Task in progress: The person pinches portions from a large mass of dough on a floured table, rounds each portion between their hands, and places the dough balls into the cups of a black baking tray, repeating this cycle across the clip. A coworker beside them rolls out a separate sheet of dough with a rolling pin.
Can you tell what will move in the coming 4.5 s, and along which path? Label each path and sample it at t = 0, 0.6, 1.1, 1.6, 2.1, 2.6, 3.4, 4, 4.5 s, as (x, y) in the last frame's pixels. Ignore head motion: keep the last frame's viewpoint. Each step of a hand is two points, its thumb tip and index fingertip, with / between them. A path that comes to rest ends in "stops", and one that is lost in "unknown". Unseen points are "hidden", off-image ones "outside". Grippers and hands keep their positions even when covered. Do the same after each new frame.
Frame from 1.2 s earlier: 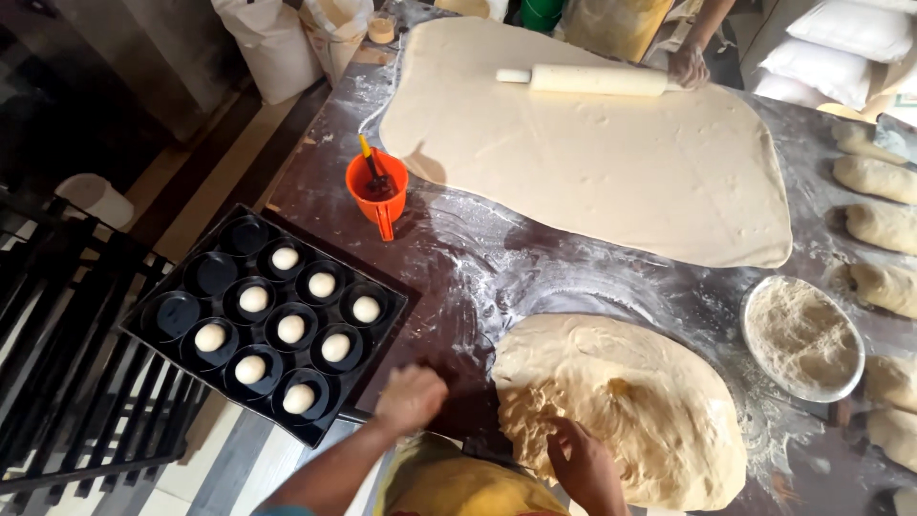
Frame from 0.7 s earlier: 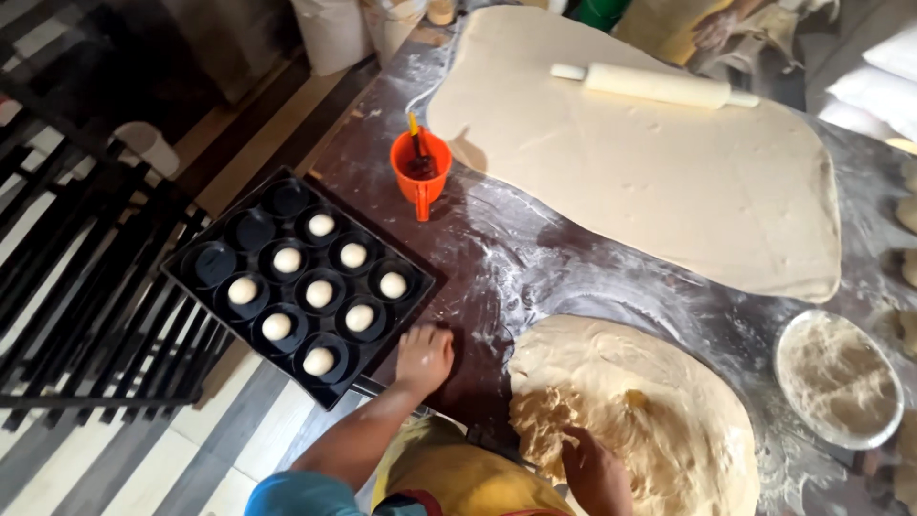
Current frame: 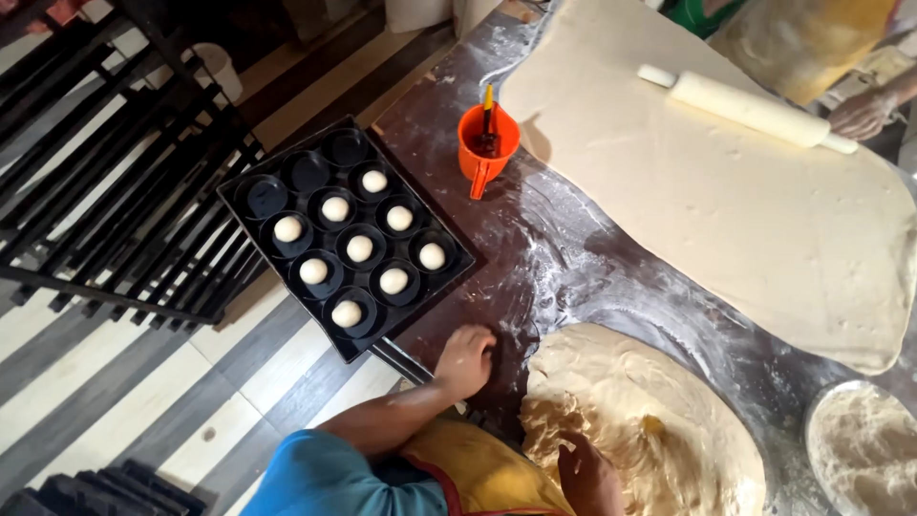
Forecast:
left hand: (487, 348)/(489, 338) (548, 401)/(560, 386) (506, 364)/(509, 358) (497, 334)/(491, 309) (493, 360)/(493, 353) (476, 361)/(482, 353) (471, 368)/(481, 354) (353, 188)/(351, 170) (350, 134)/(352, 122)
right hand: (563, 448)/(565, 431) (533, 413)/(536, 386) (559, 439)/(558, 441) (553, 448)/(571, 424) (560, 426)/(582, 398) (557, 416)/(579, 393) (554, 409)/(574, 384) (565, 407)/(586, 383) (535, 403)/(562, 406)

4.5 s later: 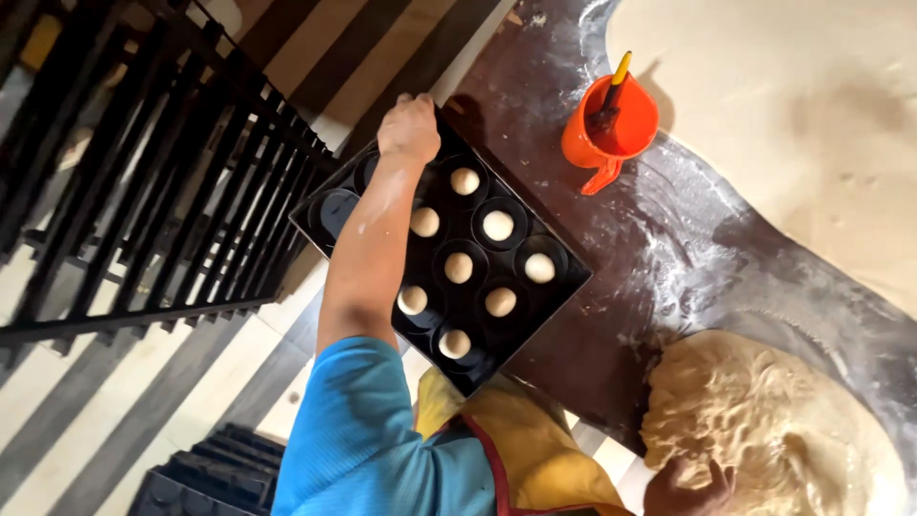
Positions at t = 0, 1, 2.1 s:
small round dough ball: (436, 186) (419, 145) (419, 145)
left hand: (426, 134)/(426, 116) (610, 421)/(623, 376) (589, 423)/(587, 388)
right hand: (678, 452)/(714, 459) (664, 478)/(659, 451) (755, 469)/(801, 458)

